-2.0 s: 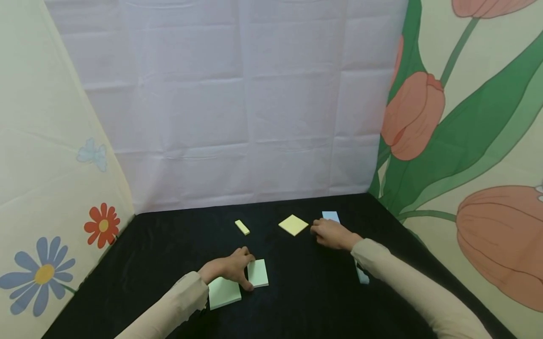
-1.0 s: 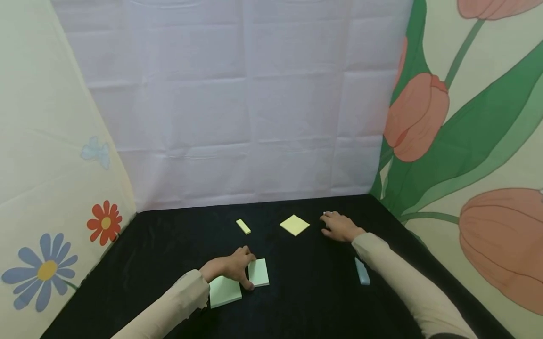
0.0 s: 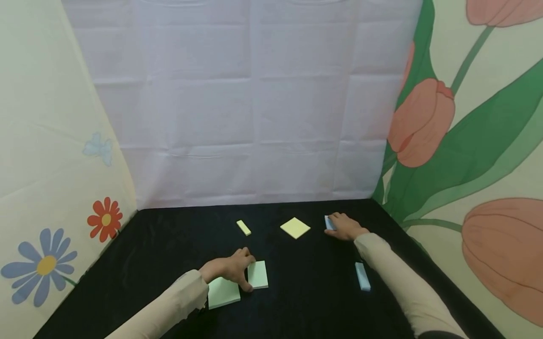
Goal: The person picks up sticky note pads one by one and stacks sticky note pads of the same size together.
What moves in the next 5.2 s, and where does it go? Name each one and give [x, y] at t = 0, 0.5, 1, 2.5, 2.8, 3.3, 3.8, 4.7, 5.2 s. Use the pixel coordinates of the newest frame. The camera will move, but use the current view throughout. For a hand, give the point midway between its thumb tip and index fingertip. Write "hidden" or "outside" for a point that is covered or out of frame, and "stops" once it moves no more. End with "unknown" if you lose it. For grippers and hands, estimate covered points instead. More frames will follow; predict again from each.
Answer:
blue rectangular sticky note pad: [333, 222] [333, 223] [332, 224] [331, 226] [331, 226] [331, 226] [330, 226] [326, 227] [322, 229]
right hand: [338, 224] [339, 225] [339, 227] [340, 230] [340, 227] [340, 225] [335, 226] [331, 226] [327, 229]

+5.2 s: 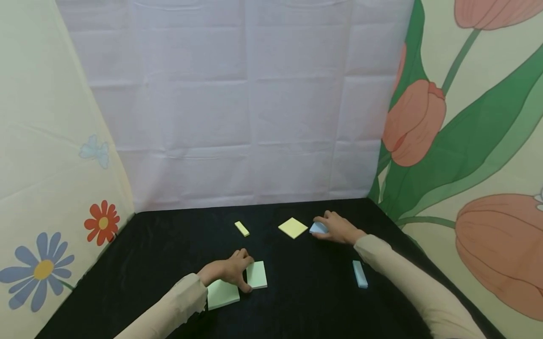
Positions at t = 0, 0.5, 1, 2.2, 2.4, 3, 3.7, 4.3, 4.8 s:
blue rectangular sticky note pad: [320, 228] [318, 228] [317, 229] [311, 236] [310, 236] [307, 240] [305, 244] [302, 246] [300, 247]
right hand: [325, 228] [323, 229] [322, 230] [316, 236] [315, 237] [311, 241] [309, 245] [306, 248] [304, 248]

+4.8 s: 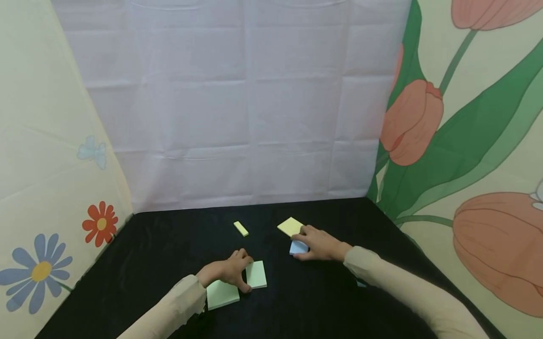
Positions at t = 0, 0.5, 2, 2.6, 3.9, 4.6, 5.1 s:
blue rectangular sticky note pad: [300, 247] [295, 252] [285, 258] [280, 260] [267, 269] [262, 272] [260, 272]
right hand: [304, 248] [299, 254] [289, 263] [284, 266] [271, 274] [267, 274] [267, 277]

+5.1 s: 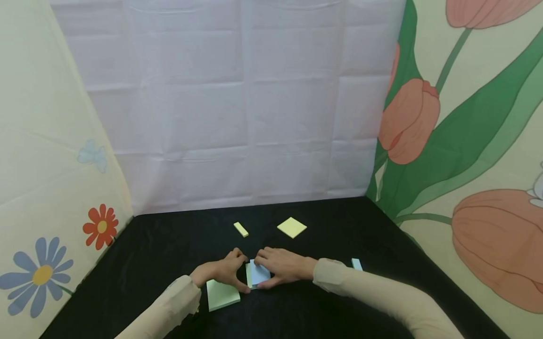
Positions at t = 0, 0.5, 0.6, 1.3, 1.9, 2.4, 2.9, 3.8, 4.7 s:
left hand: [260, 276] [260, 278] [260, 278] [259, 278] [258, 278] [258, 278] [258, 278] [260, 275] [266, 262]
right hand: [267, 277] [270, 278] [271, 278] [268, 278] [267, 279] [267, 278] [267, 277] [274, 275] [284, 272]

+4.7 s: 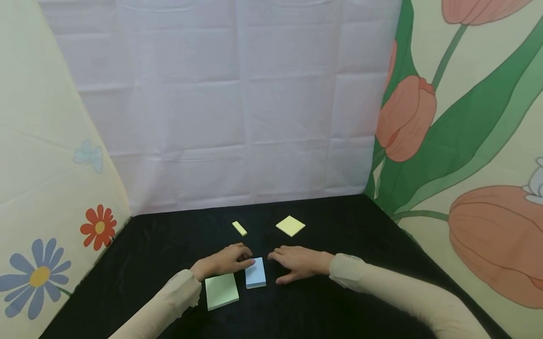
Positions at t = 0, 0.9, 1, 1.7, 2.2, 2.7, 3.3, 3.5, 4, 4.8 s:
left hand: [265, 261] [264, 258] [263, 257] [260, 253] [256, 251] [255, 243] [253, 235] [251, 232] stops
right hand: [282, 270] [298, 275] [299, 274] [309, 273] [315, 271] [320, 270] [331, 269] [337, 270] [344, 273] [355, 272]

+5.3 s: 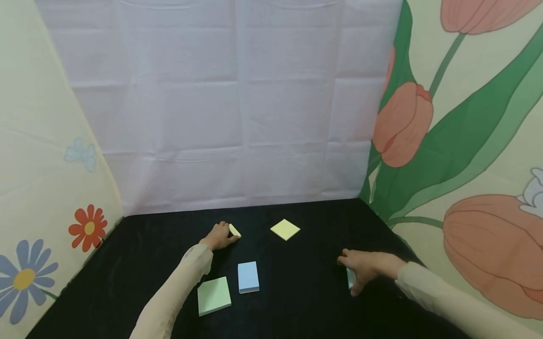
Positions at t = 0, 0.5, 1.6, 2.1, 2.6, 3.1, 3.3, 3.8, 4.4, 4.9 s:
right hand: [355, 279] [354, 279] [357, 283] [355, 280] [358, 282] [357, 282] [351, 280] [351, 271] [350, 266] [346, 262]

